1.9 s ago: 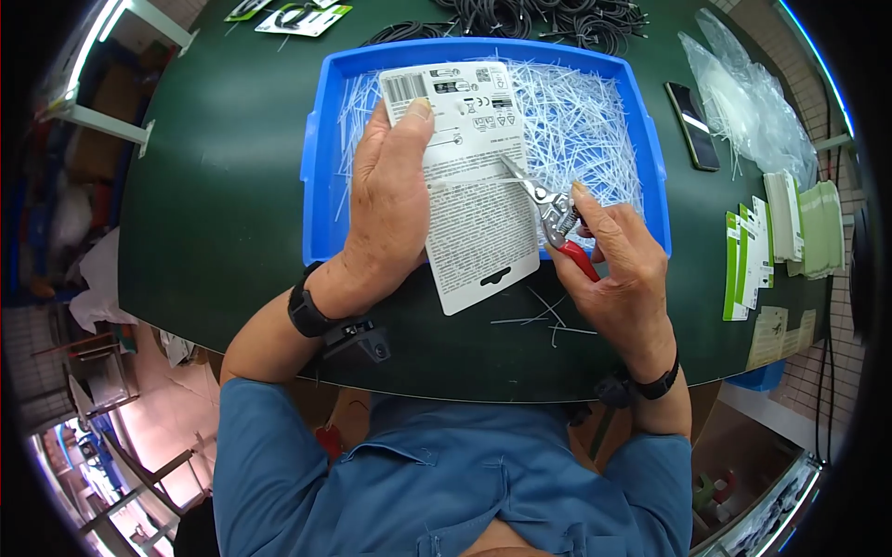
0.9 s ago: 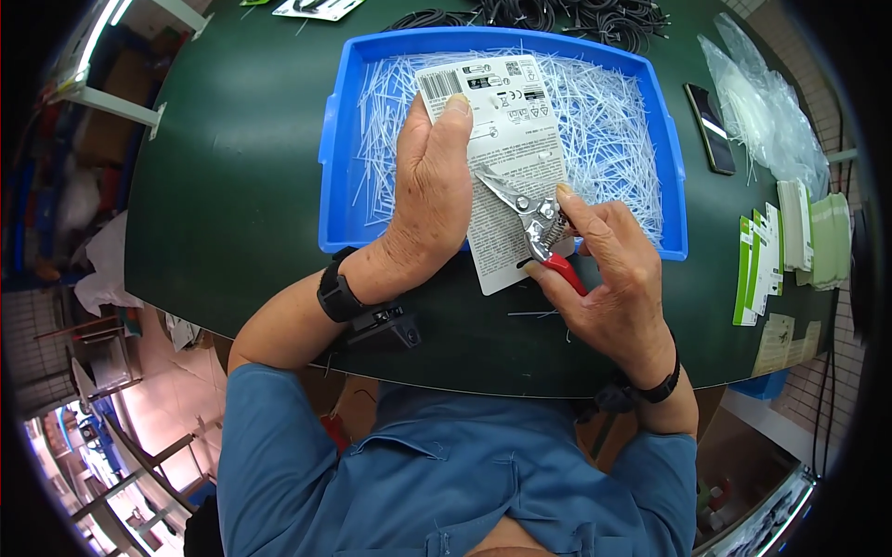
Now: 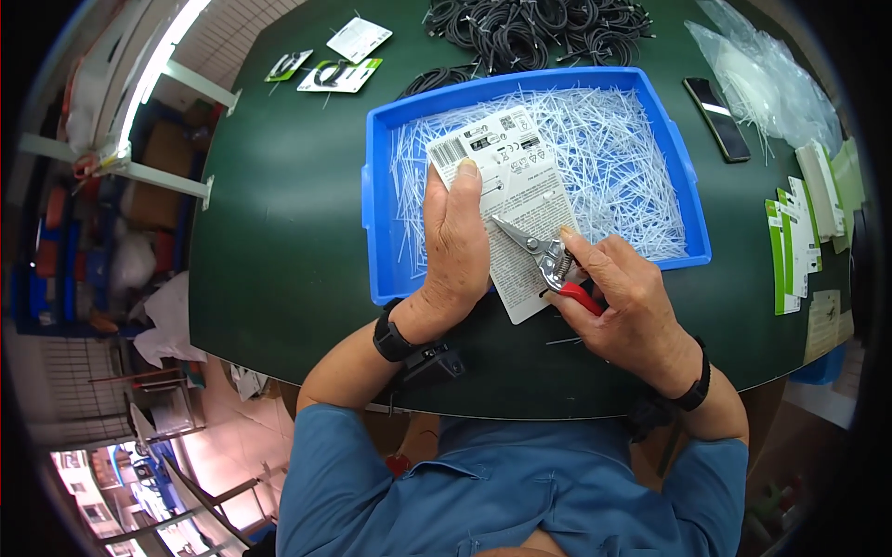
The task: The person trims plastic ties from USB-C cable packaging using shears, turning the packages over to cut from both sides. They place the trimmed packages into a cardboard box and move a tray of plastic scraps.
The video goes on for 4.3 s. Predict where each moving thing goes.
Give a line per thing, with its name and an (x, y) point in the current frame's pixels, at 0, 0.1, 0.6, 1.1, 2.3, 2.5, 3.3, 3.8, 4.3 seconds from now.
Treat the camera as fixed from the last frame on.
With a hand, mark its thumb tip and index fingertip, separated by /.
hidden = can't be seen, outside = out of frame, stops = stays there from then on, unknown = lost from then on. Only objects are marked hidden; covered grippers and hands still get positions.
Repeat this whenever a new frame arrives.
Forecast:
red-handled metal shears: (555, 260) (566, 253) (614, 222) (563, 266) (656, 222) (633, 253) (732, 214) (683, 193) (689, 191)
green-and-white USB-C cable package: (513, 212) (514, 206) (460, 198) (465, 259) (544, 299) (549, 309) (522, 268) (398, 260) hidden
left hand: (465, 164)/(480, 141) (476, 159)/(487, 136) (430, 132)/(461, 137) (479, 178)/(543, 219) (557, 219)/(581, 239) (565, 227)/(581, 244) (519, 182)/(544, 194) (350, 223)/(372, 201) (227, 356)/(216, 343)
right hand: (566, 295)/(567, 227) (578, 287)/(582, 218) (610, 269)/(625, 189) (579, 319)/(582, 230) (599, 270)/(623, 215) (591, 276)/(616, 230) (652, 250)/(665, 218) (658, 208)/(667, 177) (657, 214)/(666, 183)

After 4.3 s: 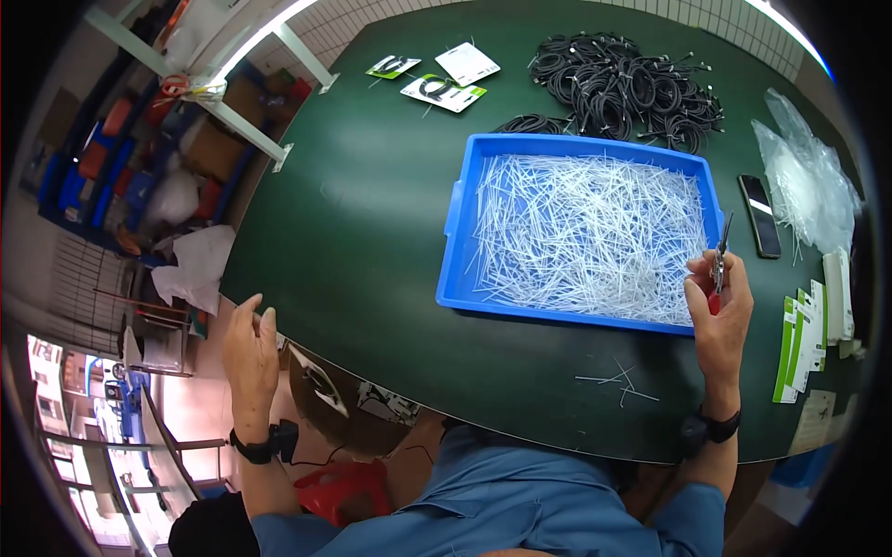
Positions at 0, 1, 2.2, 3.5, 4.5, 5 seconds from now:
red-handled metal shears: (719, 267) (665, 262) (679, 273) (651, 282) (624, 296) (620, 300)
green-and-white USB-C cable package: (443, 92) (431, 103) (559, 184) (584, 233) (557, 212) (556, 216)
left hand: (271, 309)/(262, 294) (388, 112)/(403, 97) (525, 155)/(541, 147) (578, 220)/(591, 203) (542, 190)/(556, 182) (542, 198)/(555, 184)
right hand: (690, 282)/(702, 257) (649, 287)/(677, 259) (655, 310)/(681, 244) (653, 316)/(665, 256) (635, 327)/(636, 268) (629, 333)/(634, 275)

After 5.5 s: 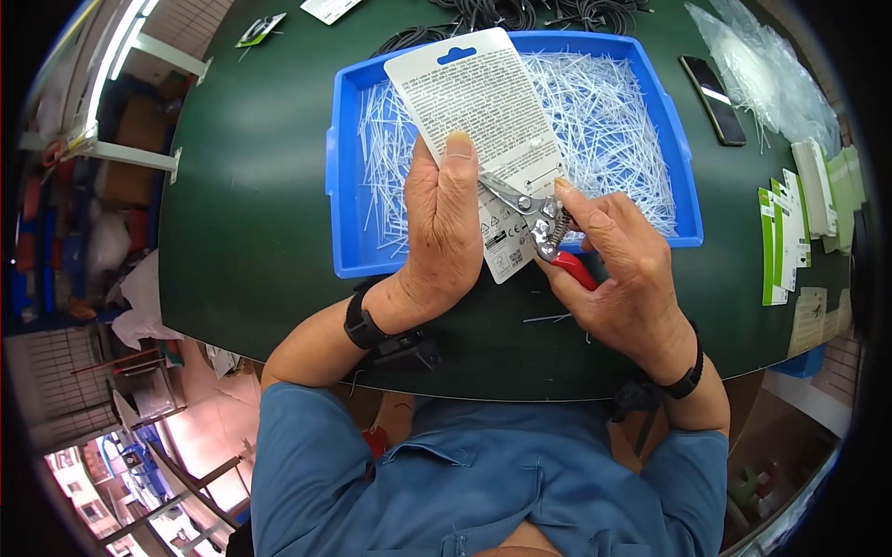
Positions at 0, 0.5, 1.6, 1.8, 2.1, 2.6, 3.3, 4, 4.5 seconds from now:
red-handled metal shears: (545, 223) (549, 220) (516, 269) (517, 269) (526, 268) (560, 252) (599, 277) (642, 196) (636, 180)
green-and-white USB-C cable package: (484, 150) (487, 147) (330, 176) (338, 181) (341, 182) (395, 211) (411, 211) (265, 292) (295, 394)
left hand: (461, 138)/(481, 106) (468, 128)/(484, 103) (397, 75)/(408, 161) (406, 81)/(418, 173) (412, 85)/(426, 179) (428, 134)/(448, 188) (433, 131)/(441, 188) (221, 227)/(278, 281) (181, 362)/(207, 364)
right hand: (561, 258)/(557, 183) (570, 254)/(565, 182) (539, 309)/(522, 225) (544, 302)/(524, 226) (562, 294)/(533, 227) (534, 277)/(545, 217) (530, 294)/(550, 253) (620, 210)/(642, 173) (614, 198)/(629, 156)

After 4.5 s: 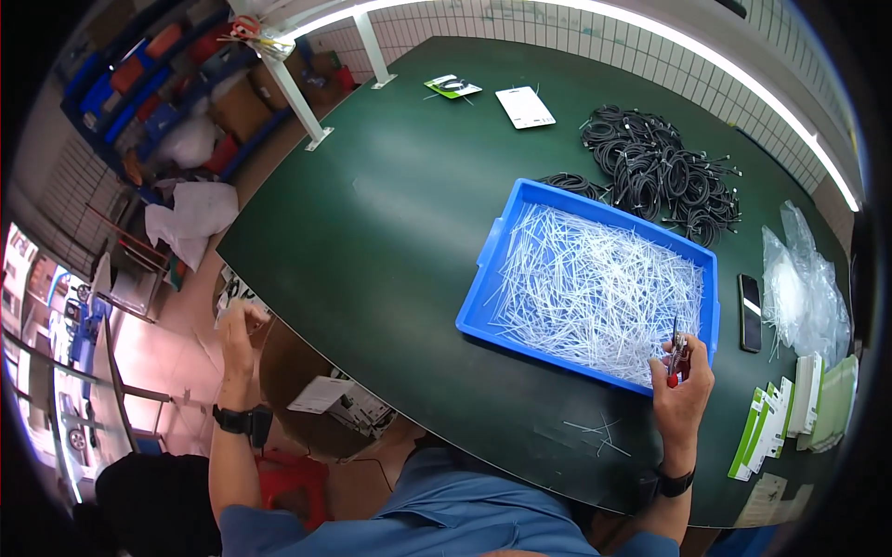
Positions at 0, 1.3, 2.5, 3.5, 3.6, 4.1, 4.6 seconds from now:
red-handled metal shears: (676, 355) (745, 367) (744, 325) (764, 347) (748, 352) (678, 336) (655, 325)
green-and-white USB-C cable package: (453, 86) (445, 87) (386, 202) (488, 240) (556, 278) (619, 296) (618, 303)
left hand: (235, 299)/(256, 319) (482, 88)/(466, 74) (412, 225)/(408, 174) (471, 179)/(492, 183) (548, 223)/(564, 226) (618, 249)/(631, 257) (614, 259)/(627, 272)
right hand: (656, 363)/(678, 338) (727, 363)/(738, 347) (724, 324)/(732, 313) (745, 343)/(755, 318) (729, 349)/(744, 316) (663, 367)/(697, 317) (644, 355)/(675, 306)

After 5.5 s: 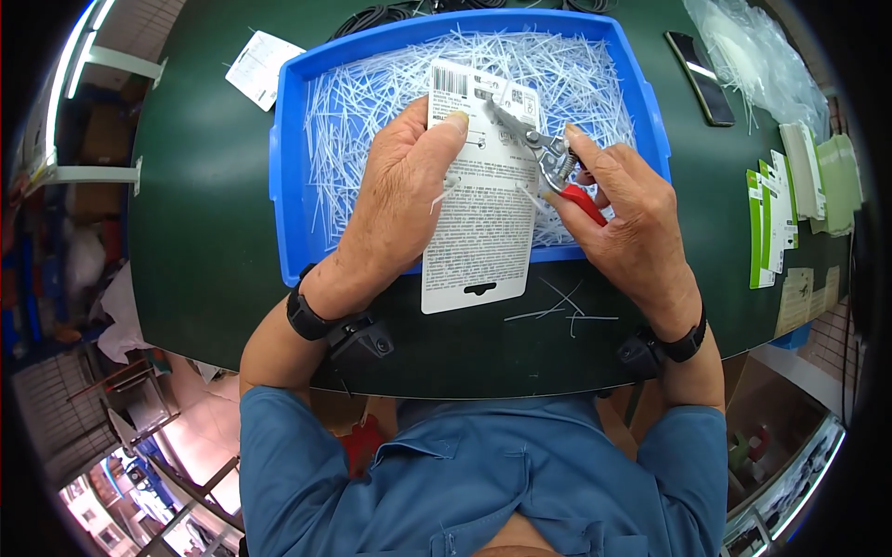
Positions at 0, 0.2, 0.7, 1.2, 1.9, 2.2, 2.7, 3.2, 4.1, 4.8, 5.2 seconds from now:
red-handled metal shears: (553, 159) (551, 164) (546, 175) (546, 174) (516, 212) (504, 211) (501, 210) (500, 207) (552, 172) (494, 224) (496, 220)
green-and-white USB-C cable package: (481, 185) (471, 182) (429, 153) (442, 155) (445, 153) (442, 156) (437, 149) (438, 147) (326, 162) (367, 199) (368, 197)
left hand: (457, 114)/(491, 116) (444, 110)/(475, 112) (373, 85)/(412, 77) (386, 89)/(421, 76) (394, 88)/(427, 74) (387, 94)/(423, 72) (383, 98)/(414, 70) (388, 94)/(419, 64) (300, 53)/(339, 44) (405, 125)/(459, 143) (415, 126)/(442, 143)
right hand: (564, 200)/(566, 129) (562, 203)/(562, 132) (564, 219)/(560, 140) (560, 214)/(558, 139) (530, 246)/(533, 162) (521, 255)/(523, 165) (514, 253)/(515, 165) (511, 250)/(516, 166) (547, 230)/(564, 139) (510, 278)/(521, 177) (514, 265)/(520, 176)

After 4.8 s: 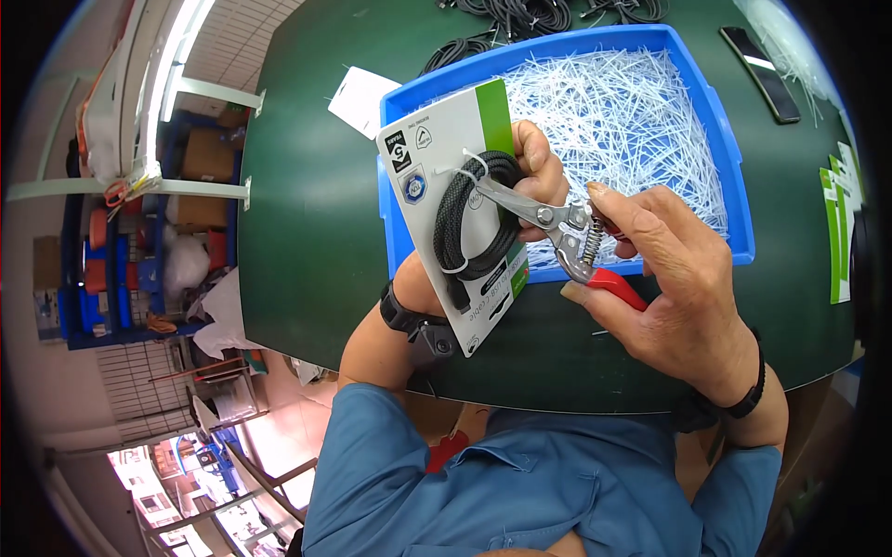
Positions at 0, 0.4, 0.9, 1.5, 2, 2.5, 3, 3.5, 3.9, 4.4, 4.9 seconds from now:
red-handled metal shears: (573, 234) (575, 231) (661, 205) (699, 203) (707, 194) (705, 176) (679, 182) (697, 167) (721, 180) (702, 147) (698, 151)
green-and-white USB-C cable package: (460, 212) (461, 211) (526, 240) (592, 268) (595, 258) (606, 265) (582, 249) (605, 256) (602, 263) (433, 271) (336, 393)
left hand: (486, 148)/(536, 162) (495, 149)/(522, 163) (550, 156)/(598, 171) (591, 178)/(615, 189) (581, 168)/(609, 172) (590, 179)/(603, 174) (611, 177)/(611, 171) (572, 160)/(602, 152) (577, 159)/(598, 153) (382, 179)/(446, 188) (283, 376)/(307, 368)
right hand: (591, 287)/(591, 189) (595, 275)/(589, 188) (611, 244)/(634, 182) (631, 228)/(665, 180) (629, 234)/(658, 180) (633, 232)/(653, 185) (617, 234)/(632, 175) (636, 237)/(633, 185) (643, 241)/(656, 201) (674, 175)/(684, 130) (669, 183)/(670, 138)

